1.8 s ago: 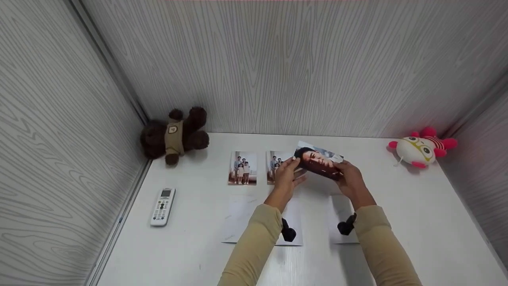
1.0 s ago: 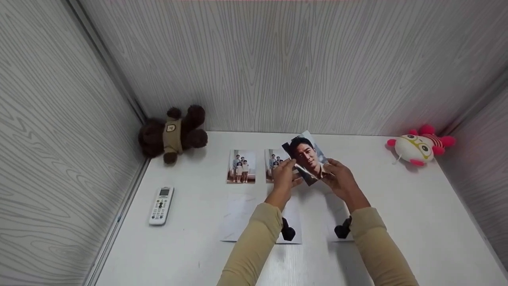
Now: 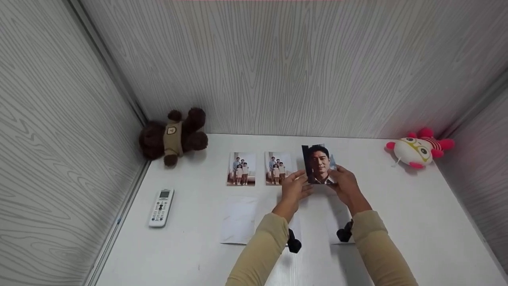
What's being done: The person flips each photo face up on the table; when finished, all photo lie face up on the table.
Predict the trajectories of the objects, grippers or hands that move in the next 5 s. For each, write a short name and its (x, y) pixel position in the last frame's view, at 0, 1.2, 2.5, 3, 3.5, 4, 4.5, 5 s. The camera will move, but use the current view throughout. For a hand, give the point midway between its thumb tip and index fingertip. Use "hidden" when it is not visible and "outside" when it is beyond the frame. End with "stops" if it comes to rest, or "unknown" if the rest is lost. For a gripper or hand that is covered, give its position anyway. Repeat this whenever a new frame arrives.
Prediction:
close-up portrait photo of a man: (320, 164) (315, 169) (311, 169) stops
left hand: (303, 170) (298, 173) (250, 164) (209, 189) (212, 197) (217, 198) (220, 198) (226, 193)
right hand: (325, 163) (325, 172) (311, 170) (272, 185) (262, 194) (256, 196) (250, 199) (256, 194)

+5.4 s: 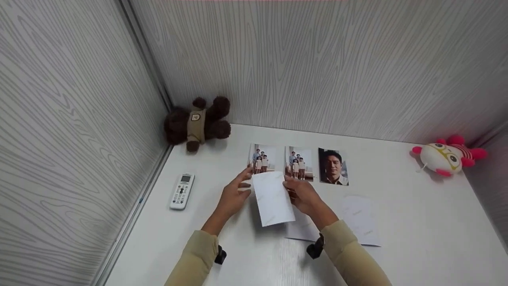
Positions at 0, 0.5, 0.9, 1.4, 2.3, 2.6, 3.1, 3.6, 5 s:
photo of a man in a dark sweater: (273, 199) (276, 194) (270, 173) (270, 181) (273, 180) (272, 183) (271, 187) (271, 181) (265, 192)
left hand: (249, 176) (262, 182) (257, 180) (257, 179) (260, 187) (256, 184) (252, 182) (252, 182) (256, 185)
right hand: (280, 176) (281, 175) (287, 176) (283, 172) (281, 172) (283, 171) (285, 171) (284, 174) (271, 182)

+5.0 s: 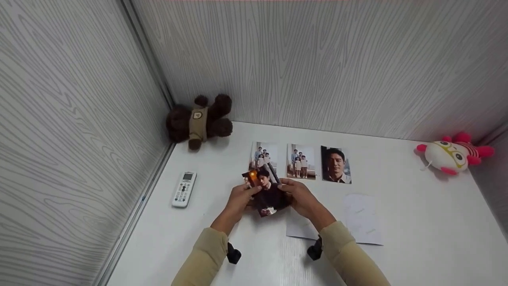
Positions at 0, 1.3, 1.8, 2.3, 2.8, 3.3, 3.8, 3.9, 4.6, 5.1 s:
photo of a man in a dark sweater: (267, 190) (255, 201) stops
photo of a dog in autumn leaves: (298, 225) (298, 225) (298, 225) (298, 225) (298, 225) (298, 225) (309, 214) (309, 215) (312, 213) (311, 210)
left hand: (257, 183) (243, 188) (236, 187) (234, 187) (251, 177) (282, 188) (288, 195) stops
right hand: (273, 180) (271, 192) (272, 190) (274, 191) (296, 184) (319, 185) (317, 192) stops

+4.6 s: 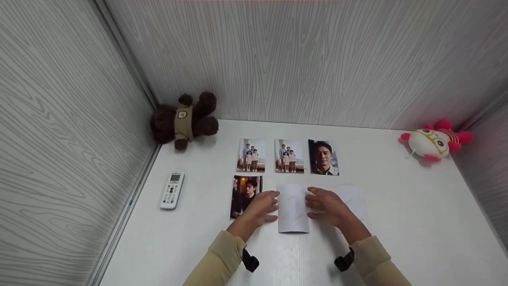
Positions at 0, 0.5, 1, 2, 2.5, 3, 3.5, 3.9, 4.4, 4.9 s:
photo of a dog in autumn leaves: (293, 208) (293, 205) (298, 193) (292, 189) (296, 191) (297, 193) (299, 183) (298, 187) (298, 191) (298, 178)
left hand: (274, 190) (276, 191) (279, 188) (278, 177) (279, 179) (282, 183) (287, 186) (281, 188) (273, 189) (282, 183)
right hand: (307, 186) (305, 186) (307, 181) (307, 181) (304, 178) (303, 178) (309, 173) (314, 173) (308, 178) (312, 173)

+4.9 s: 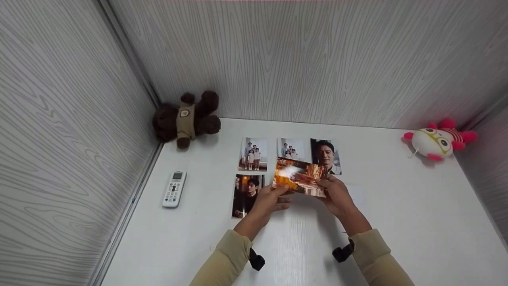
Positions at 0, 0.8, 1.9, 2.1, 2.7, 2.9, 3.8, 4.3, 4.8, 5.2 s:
photo of a dog in autumn leaves: (300, 177) (293, 183) (298, 195) (298, 195) (293, 197) stops
close-up portrait photo of a man: (358, 199) (358, 199) (358, 199) (358, 199) (358, 199) (358, 199) (358, 199) (358, 199) (358, 199) (360, 209)
left hand: (284, 181) (278, 183) (281, 180) (279, 181) (277, 183) (276, 183) (296, 172) (329, 184) unknown
right hand: (314, 172) (305, 175) (303, 187) (303, 186) (306, 185) (306, 185) (321, 176) (363, 177) (371, 185) (368, 186)

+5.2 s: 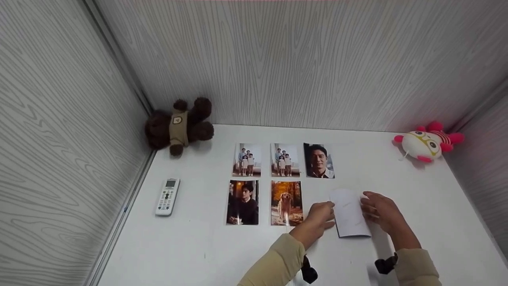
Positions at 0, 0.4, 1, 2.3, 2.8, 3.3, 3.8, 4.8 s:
close-up portrait photo of a man: (350, 213) (351, 212) (350, 205) (347, 188) (340, 193) (343, 201) (346, 191) (344, 201)
left hand: (331, 202) (332, 204) (332, 198) (330, 182) (325, 184) (327, 189) (331, 191) (318, 191)
right hand: (361, 189) (355, 194) (356, 187) (357, 188) (351, 188) (347, 187) (351, 182) (355, 185)

